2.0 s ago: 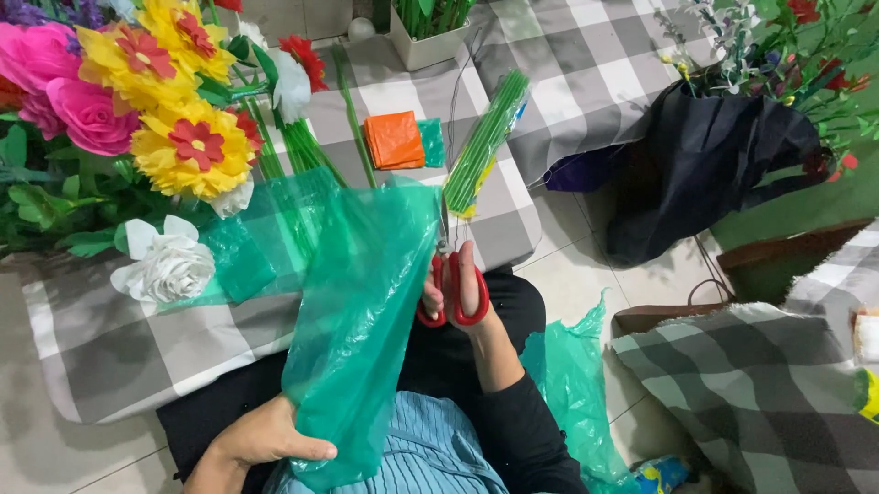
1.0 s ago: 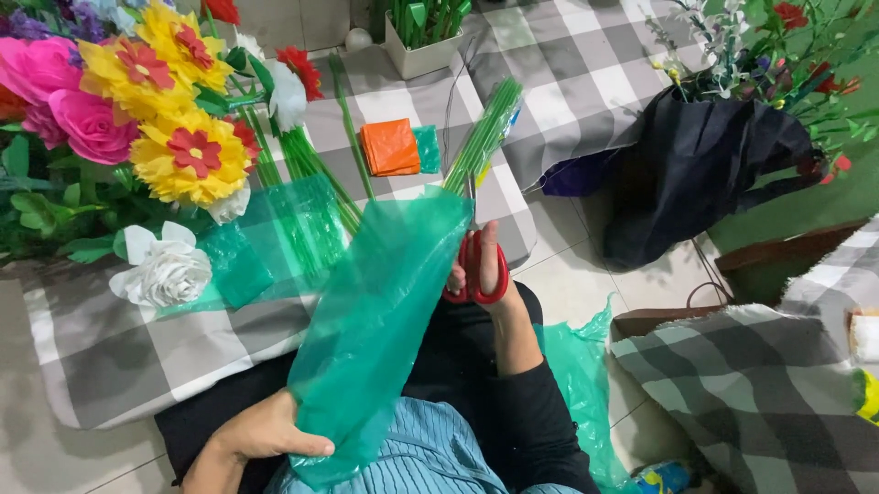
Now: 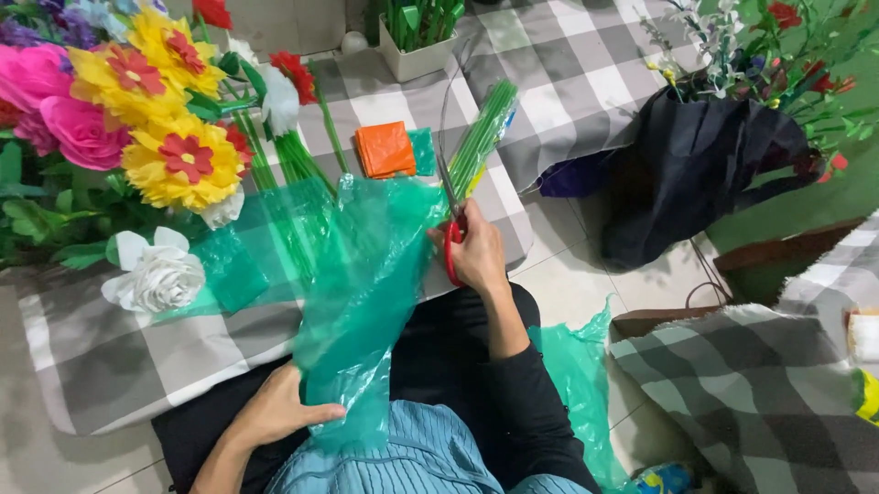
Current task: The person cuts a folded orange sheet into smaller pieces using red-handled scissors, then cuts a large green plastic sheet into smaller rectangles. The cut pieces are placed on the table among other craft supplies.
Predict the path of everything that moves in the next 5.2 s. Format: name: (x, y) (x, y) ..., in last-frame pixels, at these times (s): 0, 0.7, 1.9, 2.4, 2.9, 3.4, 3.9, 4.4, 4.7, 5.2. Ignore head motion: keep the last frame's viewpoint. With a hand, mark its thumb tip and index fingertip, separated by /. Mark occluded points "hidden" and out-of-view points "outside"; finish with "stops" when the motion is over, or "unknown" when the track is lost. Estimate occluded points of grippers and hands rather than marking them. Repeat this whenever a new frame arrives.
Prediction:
red-handled scissors: (452, 220) (475, 193) (501, 261) (491, 241) (451, 234) (446, 243) (452, 241) (475, 219) (473, 212) (460, 276)
large green plastic sheet: (364, 309) (364, 264) (385, 280) (380, 261) (373, 264) (374, 264) (378, 266) (392, 292) (390, 289) (360, 254)
left hand: (345, 408)/(323, 375) (325, 293)/(323, 281) (348, 304)/(344, 265) (332, 245)/(327, 251) (333, 281)/(318, 244) (345, 275)/(304, 235) (362, 303)/(363, 248) (360, 323)/(370, 268) (358, 327)/(369, 266) (352, 312)/(343, 247)
right hand: (427, 229)/(453, 224) (430, 205)/(450, 188) (442, 270)/(475, 251) (443, 255)/(474, 221) (410, 241)/(436, 229) (401, 251)/(424, 225) (401, 246)/(427, 221) (436, 224)/(461, 215) (429, 215)/(456, 206) (418, 291)/(442, 274)

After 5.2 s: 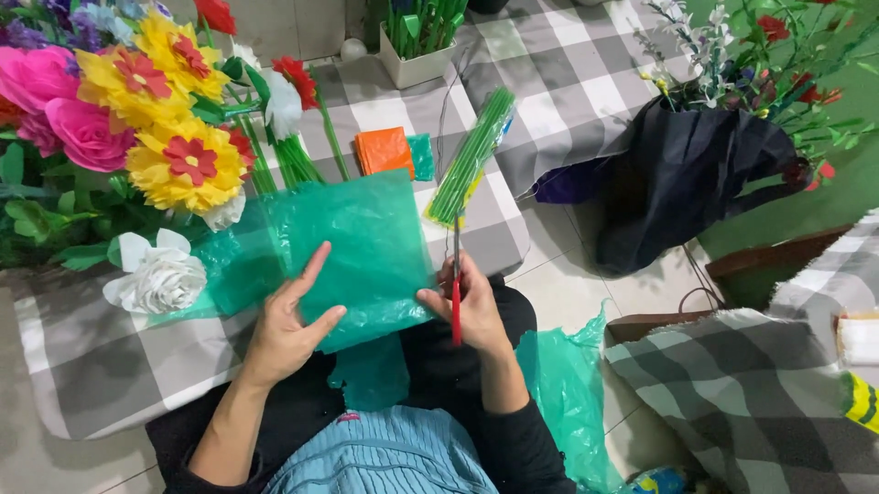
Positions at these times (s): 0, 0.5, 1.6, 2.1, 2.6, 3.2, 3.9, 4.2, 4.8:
red-handled scissors: (456, 281) (462, 338) (467, 270) (407, 265) (410, 264) (397, 278) (455, 272) (451, 283) (453, 257)
large green plastic sheet: (357, 258) (337, 259) (351, 322) (365, 367) (364, 368) (376, 341) (357, 311) (355, 303) (356, 278)
left hand: (349, 316)/(341, 251) (334, 310)/(310, 242) (326, 366)/(327, 299) (321, 395)/(357, 335) (320, 392)/(362, 335) (353, 331)/(369, 288) (337, 312)/(344, 263) (276, 295)/(310, 229) (329, 312)/(275, 247)
right hand: (414, 295)/(439, 279) (453, 337)/(427, 322) (439, 278)/(452, 268) (383, 284)/(403, 265) (380, 294)/(393, 272) (371, 304)/(390, 284) (417, 289)/(439, 262) (407, 291)/(438, 270) (420, 251)/(449, 254)

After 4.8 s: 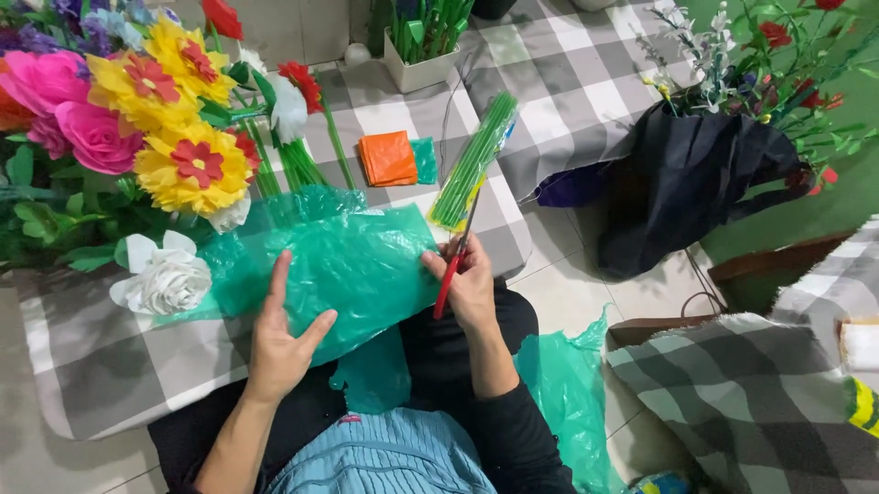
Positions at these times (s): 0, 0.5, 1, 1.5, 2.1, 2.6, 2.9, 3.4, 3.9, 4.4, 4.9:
red-handled scissors: (455, 258) (455, 264) (461, 362) (439, 361) (440, 362) (444, 340) (444, 342) (446, 338) (427, 352) (429, 366) (429, 366)
large green plastic sheet: (357, 279) (346, 288) (307, 272) (309, 270) (309, 268) (321, 276) (319, 278) (318, 281) (346, 268) (342, 292) (336, 292)
left hand: (330, 312)/(277, 248) (318, 324)/(310, 270) (292, 317)/(261, 266) (291, 319)/(261, 267) (292, 318)/(259, 266) (299, 327)/(271, 273) (297, 328)/(269, 274) (295, 331)/(272, 275) (350, 366)/(361, 379) (396, 320)/(407, 336) (394, 321)/(375, 340)
right hand: (422, 252)/(450, 255) (422, 263)/(445, 261) (467, 360)/(411, 353) (459, 354)/(384, 360) (466, 356)/(383, 368) (478, 327)/(398, 354) (475, 328)/(421, 368) (482, 325)/(418, 363) (451, 345)/(397, 371) (462, 356)/(398, 380) (467, 349)/(387, 379)

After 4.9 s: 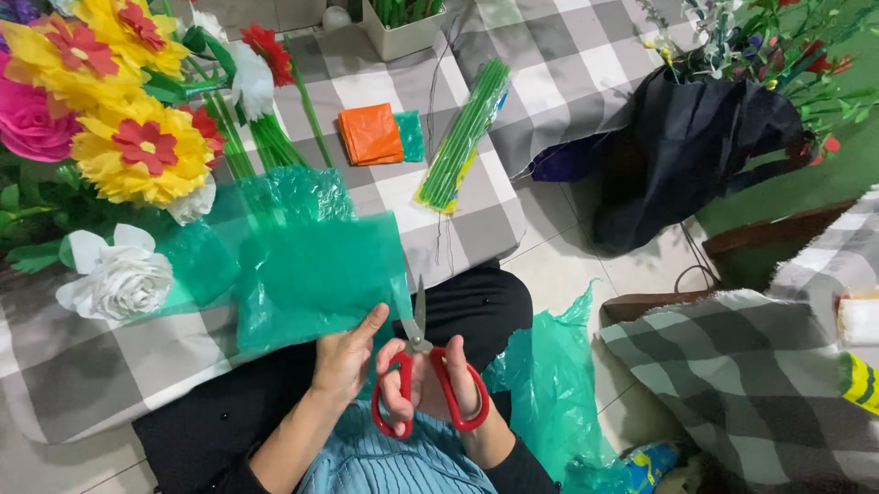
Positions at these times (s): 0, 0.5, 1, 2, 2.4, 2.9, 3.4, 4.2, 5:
red-handled scissors: (422, 357) (424, 350) (426, 335) (414, 301) (414, 294) (416, 286) (417, 273) (450, 247) (457, 240)
large green plastic sheet: (323, 281) (318, 293) (324, 287) (305, 285) (306, 286) (312, 286) (318, 291) (346, 289) (343, 257)
left hand: (385, 309)/(366, 329) (386, 312)/(381, 315) (388, 321)/(377, 303) (378, 321)/(370, 295) (374, 322)/(371, 299) (380, 330)/(373, 303) (384, 335)/(370, 307) (348, 372)/(346, 324) (302, 280)/(297, 273)
right hand: (460, 338)/(379, 372) (467, 338)/(395, 371) (472, 321)/(396, 356) (455, 273)/(389, 319) (455, 266)/(391, 314) (468, 261)/(390, 294) (468, 250)/(387, 292) (410, 271)/(426, 251) (403, 258)/(432, 237)

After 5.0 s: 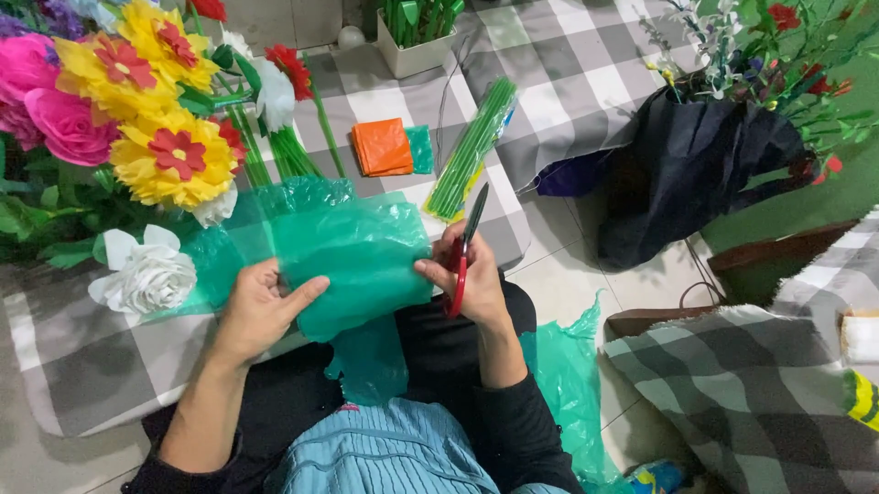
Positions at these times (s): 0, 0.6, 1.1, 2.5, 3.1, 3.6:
red-handled scissors: (464, 251) (473, 232) (484, 239) (406, 191) (411, 189) (430, 233)
large green plastic sheet: (353, 265) (367, 272) (375, 276) (341, 241) (348, 225) (350, 237)
left hand: (312, 287)/(308, 280) (289, 275)/(323, 264) (309, 254)/(317, 229) (308, 255)/(313, 208) (310, 240)/(314, 208) (363, 273)/(362, 245)
right hand: (411, 267)/(439, 248) (423, 246)/(449, 224) (445, 241)/(460, 224) (370, 210)/(381, 182) (372, 216)/(389, 191) (386, 236)/(417, 231)

